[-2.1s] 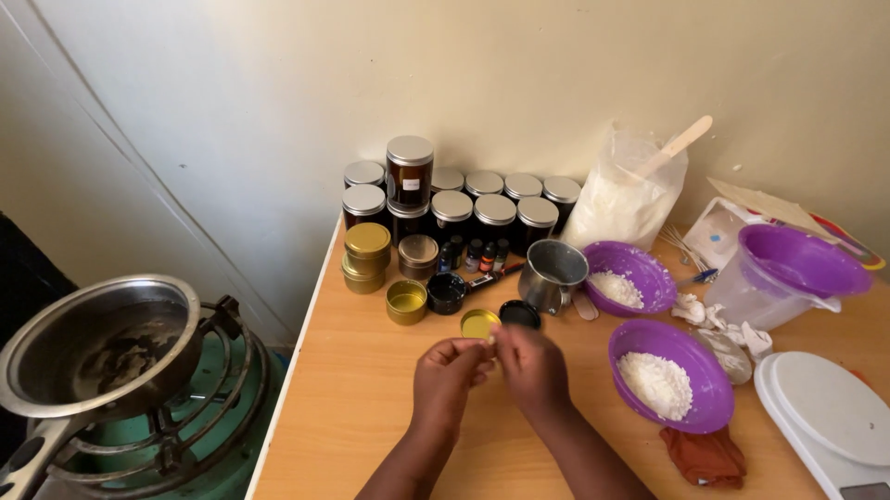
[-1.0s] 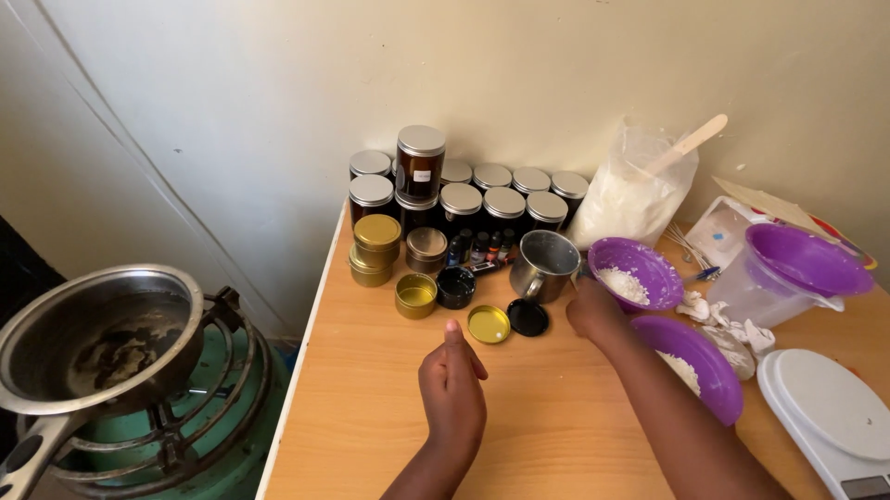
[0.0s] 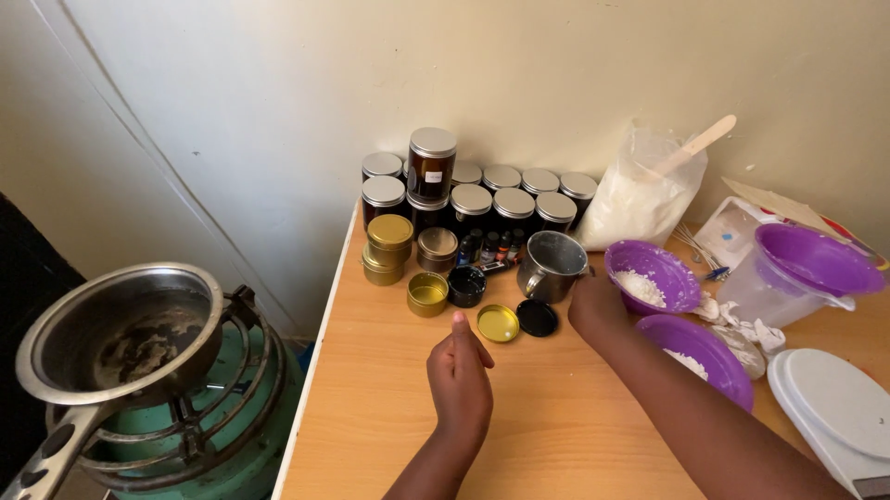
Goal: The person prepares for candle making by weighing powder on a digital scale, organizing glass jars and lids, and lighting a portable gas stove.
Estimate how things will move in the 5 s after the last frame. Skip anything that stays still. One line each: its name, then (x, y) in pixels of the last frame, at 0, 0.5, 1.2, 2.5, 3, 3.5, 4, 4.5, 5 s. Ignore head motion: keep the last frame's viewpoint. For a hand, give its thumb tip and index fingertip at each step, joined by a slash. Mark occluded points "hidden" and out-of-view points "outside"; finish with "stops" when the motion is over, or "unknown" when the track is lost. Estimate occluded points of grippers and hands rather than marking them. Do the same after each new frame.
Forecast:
steel saucepan with long handle: (122, 335) (122, 335) (122, 335) (125, 333) (135, 331) (127, 322) (296, 359) (375, 374) (389, 374)
blue lighter: hidden (577, 329) (442, 333) (226, 266) (220, 266) (231, 253) (388, 299) (458, 313) (468, 309)
left hand: (457, 317)/(481, 373) (547, 361)/(526, 317) (421, 388)/(411, 343) (108, 427)/(109, 449) (126, 407)/(111, 436) (121, 414)/(100, 457) (275, 462)/(264, 496) (371, 478)/outside (394, 482)/outside
right hand: (586, 301)/(582, 301) (598, 331)/(602, 331) (436, 332)/(444, 312) (215, 273)/(227, 285) (208, 285)/(205, 277) (218, 272)/(212, 268) (380, 318)/(373, 319) (447, 333)/(438, 324) (456, 327)/(450, 307)

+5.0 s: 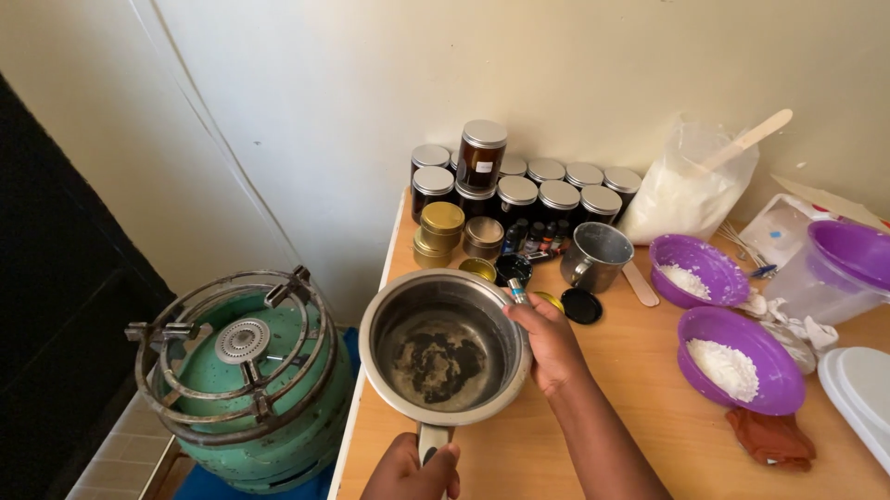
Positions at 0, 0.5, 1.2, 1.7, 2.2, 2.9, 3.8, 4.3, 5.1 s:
blue lighter: (517, 292) (529, 289) (587, 285) (344, 322) (233, 340) (207, 306) (193, 310) (194, 310) (195, 317)
left hand: (453, 444)/(441, 478) (467, 443)/(463, 473) (389, 369)/(395, 405) (369, 373)/(362, 348) (256, 353)/(229, 358) (204, 312)/(210, 308) (195, 316)/(193, 311) (198, 316)/(196, 312) (201, 326)/(193, 321)
right hand: (507, 307)/(499, 289) (518, 302)/(511, 291) (562, 280)/(565, 279) (349, 334)/(333, 327) (273, 363)/(289, 378) (310, 395)/(318, 346) (328, 326)/(305, 341) (310, 377)/(315, 360) (319, 416)/(318, 375)

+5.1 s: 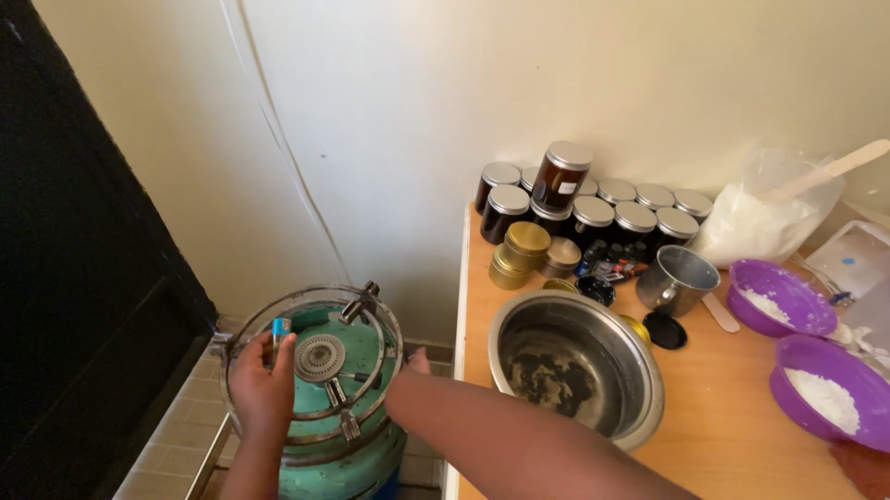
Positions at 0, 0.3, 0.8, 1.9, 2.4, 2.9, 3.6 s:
blue lighter: (280, 332) (268, 334) (260, 340) (256, 342) (262, 340) (289, 332) hidden
left hand: (287, 341)/(275, 335) (275, 341)/(261, 336) (268, 343)/(262, 343) (264, 348)/(257, 347) (267, 348)/(259, 344) (256, 338)/(288, 361) (244, 361)/(279, 376)
right hand: (399, 435)/(389, 391) (377, 426)/(373, 391) (391, 438)/(390, 389) (378, 394)/(378, 365) (388, 417)/(373, 375) (269, 336)/(304, 370) (316, 334)/(358, 355)

